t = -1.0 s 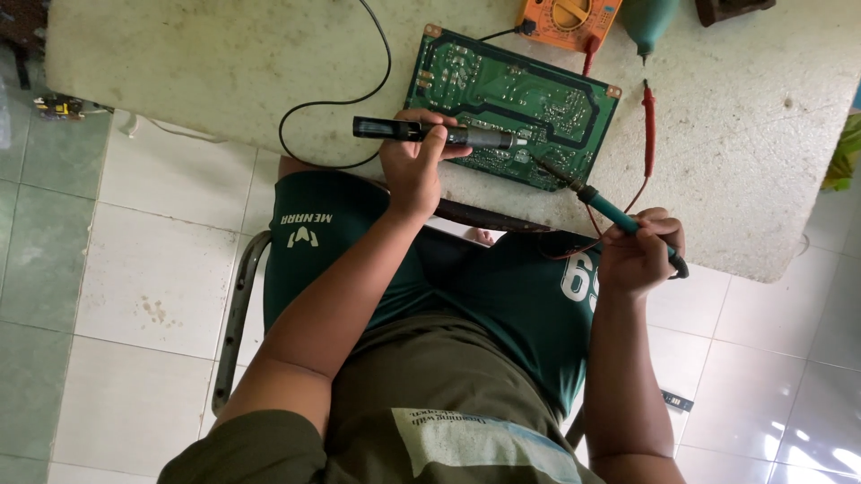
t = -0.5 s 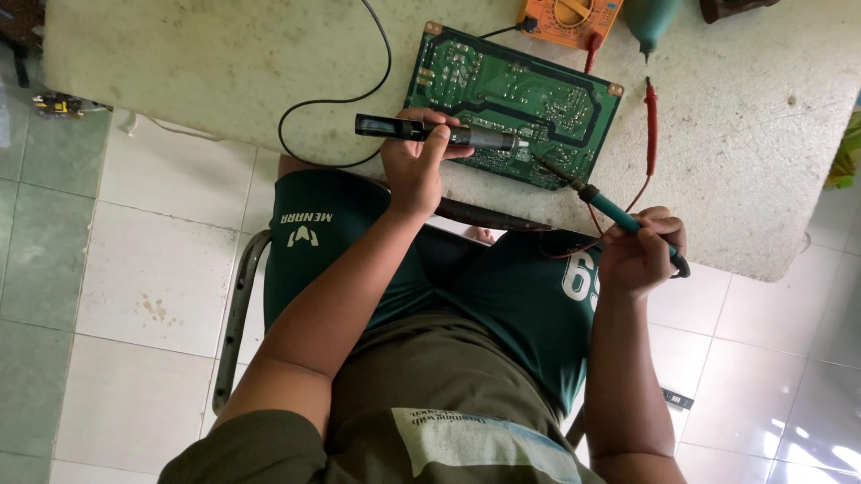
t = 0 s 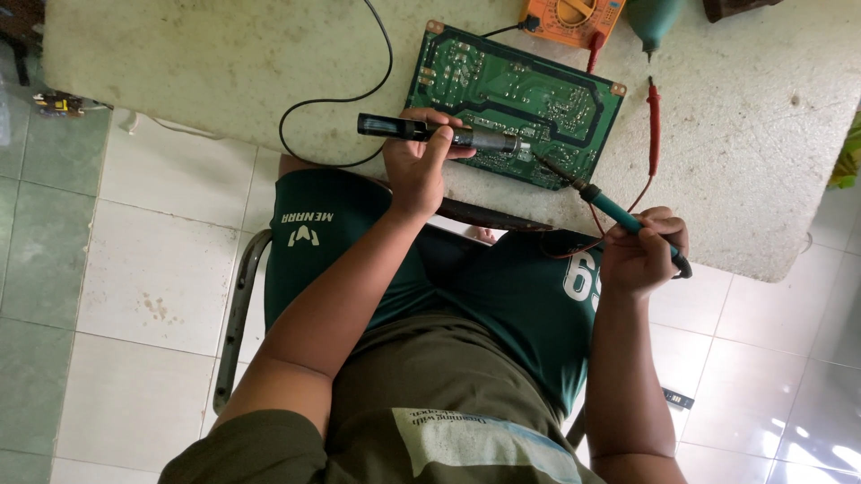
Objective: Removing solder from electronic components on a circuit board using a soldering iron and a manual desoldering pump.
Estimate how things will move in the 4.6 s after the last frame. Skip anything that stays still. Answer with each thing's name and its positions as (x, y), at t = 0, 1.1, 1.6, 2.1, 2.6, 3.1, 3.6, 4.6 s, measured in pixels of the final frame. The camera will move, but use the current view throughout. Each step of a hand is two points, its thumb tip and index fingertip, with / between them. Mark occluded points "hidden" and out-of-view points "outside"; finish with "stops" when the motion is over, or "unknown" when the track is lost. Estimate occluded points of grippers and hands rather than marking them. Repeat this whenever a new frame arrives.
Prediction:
black and silver desoldering pump: (443, 134) (446, 137) (449, 135) (451, 136) (449, 135) (417, 134) (333, 144) (349, 137)
left hand: (445, 126)/(441, 122) (449, 128)/(444, 124) (456, 129)/(450, 124) (458, 131)/(452, 126) (457, 128)/(452, 124) (420, 130)/(416, 122) (353, 134)/(354, 143) (346, 132)/(368, 144)

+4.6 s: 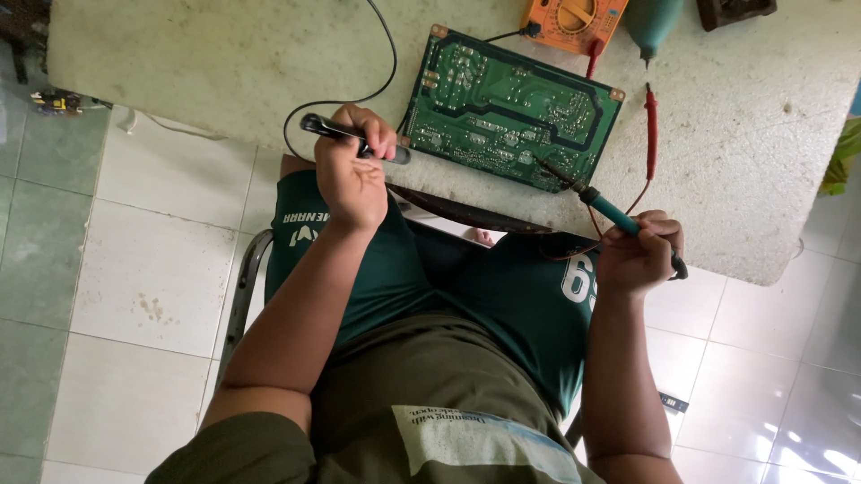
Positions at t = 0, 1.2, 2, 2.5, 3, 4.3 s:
black and silver desoldering pump: (355, 138) (502, 122) (503, 127) (504, 128) (503, 128) (499, 90)
teal-handled soldering iron: (612, 214) (655, 224) (645, 219) (645, 220) (645, 220) (655, 221)
left hand: (353, 133)/(374, 145) (514, 129)/(516, 116) (513, 133)/(517, 121) (514, 133)/(517, 122) (515, 134)/(518, 122) (500, 80)/(498, 77)
right hand: (642, 238)/(647, 237) (692, 251)/(690, 260) (681, 250)/(682, 252) (679, 250)/(681, 250) (680, 249)/(680, 248) (690, 248)/(685, 261)

